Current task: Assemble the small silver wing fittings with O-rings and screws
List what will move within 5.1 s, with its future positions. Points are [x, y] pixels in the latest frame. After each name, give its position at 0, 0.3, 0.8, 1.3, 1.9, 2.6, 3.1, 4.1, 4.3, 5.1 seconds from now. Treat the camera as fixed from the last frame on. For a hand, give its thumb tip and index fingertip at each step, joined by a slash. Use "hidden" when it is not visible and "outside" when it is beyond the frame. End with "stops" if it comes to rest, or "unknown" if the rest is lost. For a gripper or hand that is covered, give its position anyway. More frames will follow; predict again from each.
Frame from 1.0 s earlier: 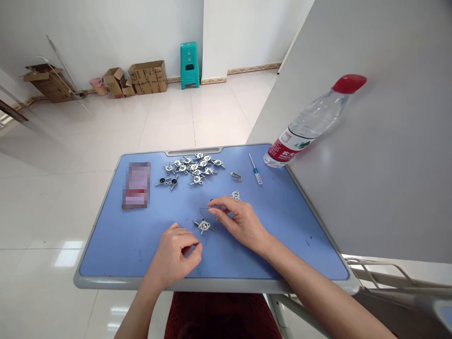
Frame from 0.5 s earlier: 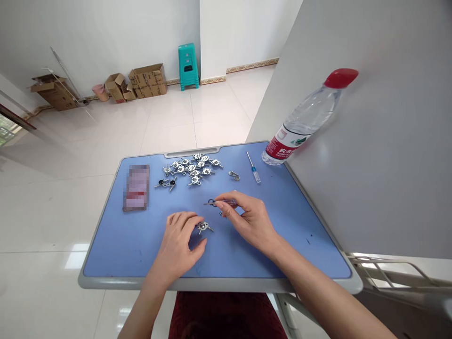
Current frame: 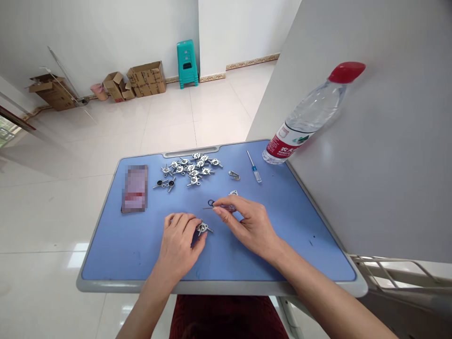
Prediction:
small purple-handled screwdriver: [222, 208] [221, 209] [226, 210] [237, 207] [230, 214] [215, 225] [212, 225] [213, 229] [213, 231] [213, 235]
tiny silver screw: hidden hidden hidden [224, 216] [223, 216] [203, 229] [201, 229] [203, 229] [203, 228] hidden
right hand: [216, 208]/[213, 211] [216, 209]/[211, 210] [220, 209]/[218, 214] [234, 209]/[233, 215] [230, 214]/[230, 222] [207, 225]/[204, 232] [205, 226]/[205, 232] [213, 226]/[205, 233] [213, 225]/[206, 232] [211, 228]/[203, 234]

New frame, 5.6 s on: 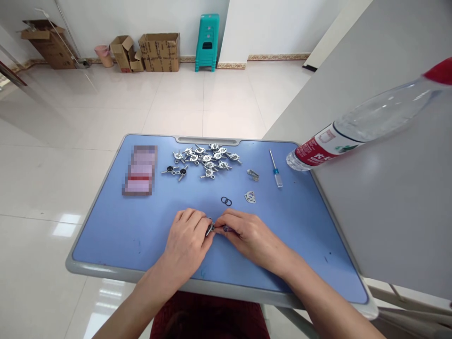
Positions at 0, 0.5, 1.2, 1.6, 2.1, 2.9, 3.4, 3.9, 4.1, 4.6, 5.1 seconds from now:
small purple-handled screwdriver: [226, 228] [240, 215] [228, 224] [221, 234] [222, 234] [225, 240] [224, 242] [246, 216] [245, 221] [238, 224] [227, 224]
tiny silver screw: hidden [227, 216] [216, 223] hidden hidden hidden hidden hidden hidden hidden hidden
right hand: [222, 225]/[215, 232] [231, 215]/[227, 221] [228, 221]/[219, 227] [228, 225]/[218, 232] [229, 225]/[219, 232] [230, 226]/[216, 232] [227, 227]/[213, 231] [247, 207]/[235, 218] [247, 215]/[235, 223] [234, 226]/[224, 233] [230, 228]/[213, 215]

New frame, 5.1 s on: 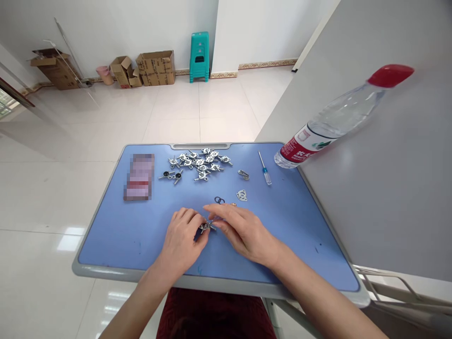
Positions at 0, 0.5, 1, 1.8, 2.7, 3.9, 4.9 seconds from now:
left hand: [203, 226]/[205, 230] [204, 227]/[209, 227] [204, 227]/[207, 228] [207, 229]/[210, 228] [204, 229]/[211, 223] [204, 228]/[205, 226] [205, 224]/[206, 224]
right hand: [217, 222]/[201, 210] [221, 217]/[203, 204] [221, 218]/[205, 213] [215, 215]/[203, 210] [221, 211]/[206, 199] [221, 216]/[209, 211] [209, 218]/[198, 215]

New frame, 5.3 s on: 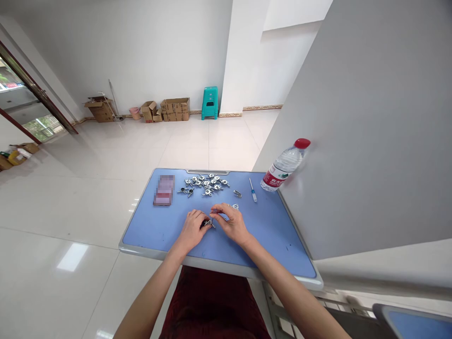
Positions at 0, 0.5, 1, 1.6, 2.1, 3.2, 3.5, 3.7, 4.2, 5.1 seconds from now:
right hand: [213, 213]/[209, 211] [216, 213]/[209, 209] [214, 213]/[211, 212] [218, 213]/[209, 207] [214, 214]/[211, 214] [216, 212]/[214, 212] [217, 210]/[215, 209] [214, 210]/[211, 209] [212, 210]/[207, 210] [209, 214]/[201, 206]

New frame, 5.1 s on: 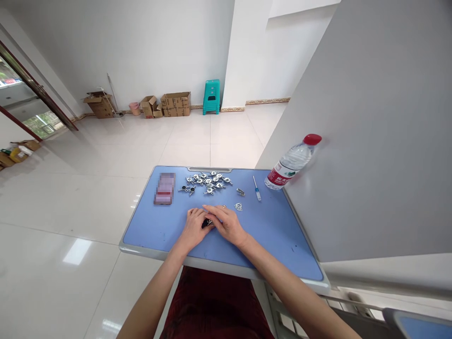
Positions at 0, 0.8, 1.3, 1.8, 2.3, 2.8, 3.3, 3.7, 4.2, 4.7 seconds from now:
right hand: [211, 215]/[202, 206] [212, 213]/[206, 210] [212, 214]/[206, 209] [211, 217]/[205, 215] [211, 226]/[200, 221] [217, 212]/[208, 205] [214, 213]/[208, 209] [215, 214]/[206, 206] [214, 214]/[206, 209] [215, 212]/[209, 210]

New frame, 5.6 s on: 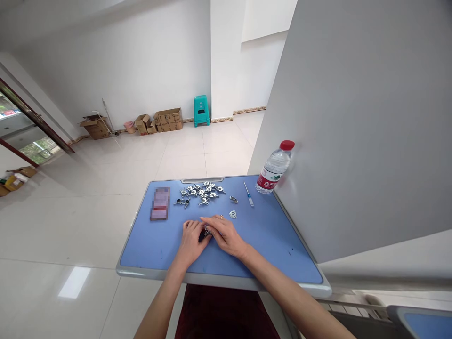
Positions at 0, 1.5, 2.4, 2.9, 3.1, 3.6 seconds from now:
small purple-handled screwdriver: [206, 224] [207, 224] [204, 225] [209, 223] [215, 223] [213, 223]
right hand: [210, 227]/[199, 219] [206, 224]/[203, 224] [204, 224]/[197, 223] [208, 221]/[203, 218] [216, 216]/[213, 213] [214, 220]/[210, 216]

